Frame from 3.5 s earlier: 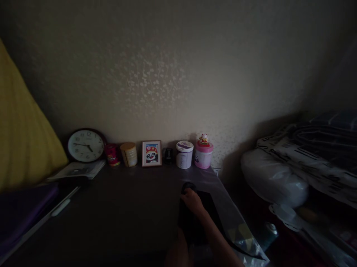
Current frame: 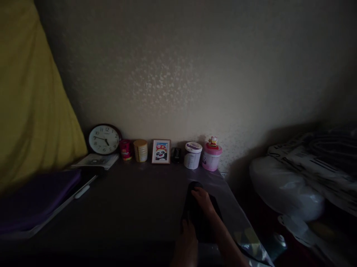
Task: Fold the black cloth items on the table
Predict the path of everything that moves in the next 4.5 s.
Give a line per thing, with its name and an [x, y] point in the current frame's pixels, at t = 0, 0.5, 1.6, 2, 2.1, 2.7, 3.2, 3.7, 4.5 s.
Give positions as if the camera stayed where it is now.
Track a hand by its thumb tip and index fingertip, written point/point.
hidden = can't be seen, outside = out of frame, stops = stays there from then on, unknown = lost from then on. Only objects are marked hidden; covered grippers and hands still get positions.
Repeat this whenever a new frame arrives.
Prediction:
left hand: [190, 240]/[190, 220] [190, 241]/[186, 215] [189, 242]/[183, 217] [190, 240]/[183, 221] [190, 239]/[184, 221] [191, 239]/[183, 220] [191, 242]/[184, 220] [189, 241]/[183, 220] [188, 239]/[186, 216]
right hand: [193, 191]/[193, 188] [189, 195]/[187, 192] [191, 189]/[189, 189] [210, 192]/[207, 189] [221, 199]/[216, 199] [216, 202]/[214, 202] [207, 195]/[205, 196] [191, 193]/[192, 187] [185, 203]/[182, 201]

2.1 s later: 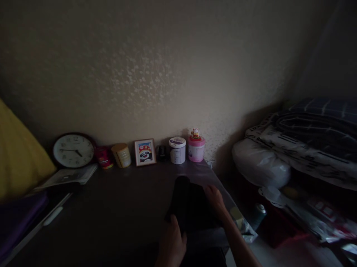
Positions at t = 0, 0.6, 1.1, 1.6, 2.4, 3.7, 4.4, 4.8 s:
right hand: [207, 187]/[203, 188] [203, 191]/[202, 191] [193, 187]/[192, 187] [179, 188]/[179, 181] [173, 199]/[170, 198] [202, 184]/[200, 183] [194, 192]/[194, 187] [181, 190]/[182, 183]

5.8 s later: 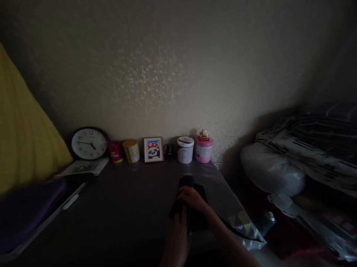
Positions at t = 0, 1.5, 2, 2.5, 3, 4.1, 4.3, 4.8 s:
left hand: [182, 232]/[184, 206] [181, 236]/[175, 212] [183, 210]/[184, 202] [185, 234]/[179, 209] stops
right hand: [181, 195]/[177, 192] [177, 217]/[170, 214] [181, 239]/[173, 243] [183, 191]/[178, 189] [206, 189]/[204, 188] [197, 188]/[193, 193] [200, 193]/[193, 190] [199, 193]/[194, 188]

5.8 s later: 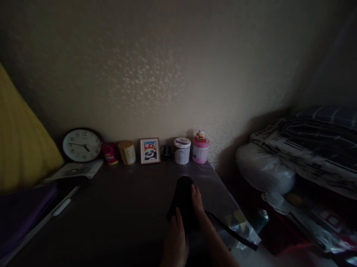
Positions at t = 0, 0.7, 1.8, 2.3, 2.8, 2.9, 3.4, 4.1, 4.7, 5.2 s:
black folding umbrella: [184, 204] [185, 203] [190, 203] [191, 195] [188, 196] [189, 194] [191, 193] [191, 196] [190, 201] [190, 202]
left hand: [178, 237]/[178, 210] [186, 223]/[183, 216] unknown
right hand: [193, 187]/[191, 184] [181, 193]/[192, 181] [193, 184]/[196, 180] [190, 184]/[196, 178] [189, 183]/[193, 179] [187, 184]/[194, 179] [189, 184]/[193, 182] [188, 186]/[192, 184] [186, 190]/[191, 189] [186, 191]/[190, 190]

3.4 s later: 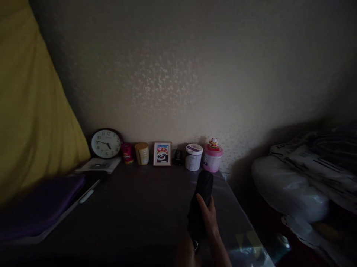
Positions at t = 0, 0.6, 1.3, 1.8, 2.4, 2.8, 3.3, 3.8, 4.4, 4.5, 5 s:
black folding umbrella: [200, 204] [200, 207] [199, 212] [199, 213] [196, 212] [195, 213] [192, 212] [189, 214] stops
right hand: [198, 195]/[203, 192] [197, 197]/[202, 195] [196, 200]/[200, 199] [195, 201]/[199, 200] [191, 202]/[196, 200] [191, 203]/[194, 200] [190, 205]/[196, 201] [189, 208]/[186, 209] [189, 209]/[188, 212] [187, 208]/[185, 211] [183, 207]/[181, 211]

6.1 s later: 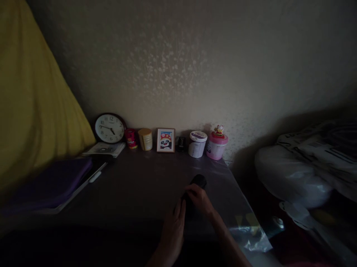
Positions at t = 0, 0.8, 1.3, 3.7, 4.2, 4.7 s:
black folding umbrella: [190, 199] [192, 198] [186, 197] [193, 187] [194, 190] [195, 194]
left hand: [176, 223]/[185, 201] [176, 223]/[182, 201] [174, 212]/[169, 196] [185, 207]/[183, 217] [190, 212]/[186, 200] [188, 216]/[182, 203]
right hand: [190, 192]/[184, 189] [218, 197]/[214, 194] [218, 198]/[214, 195] unknown

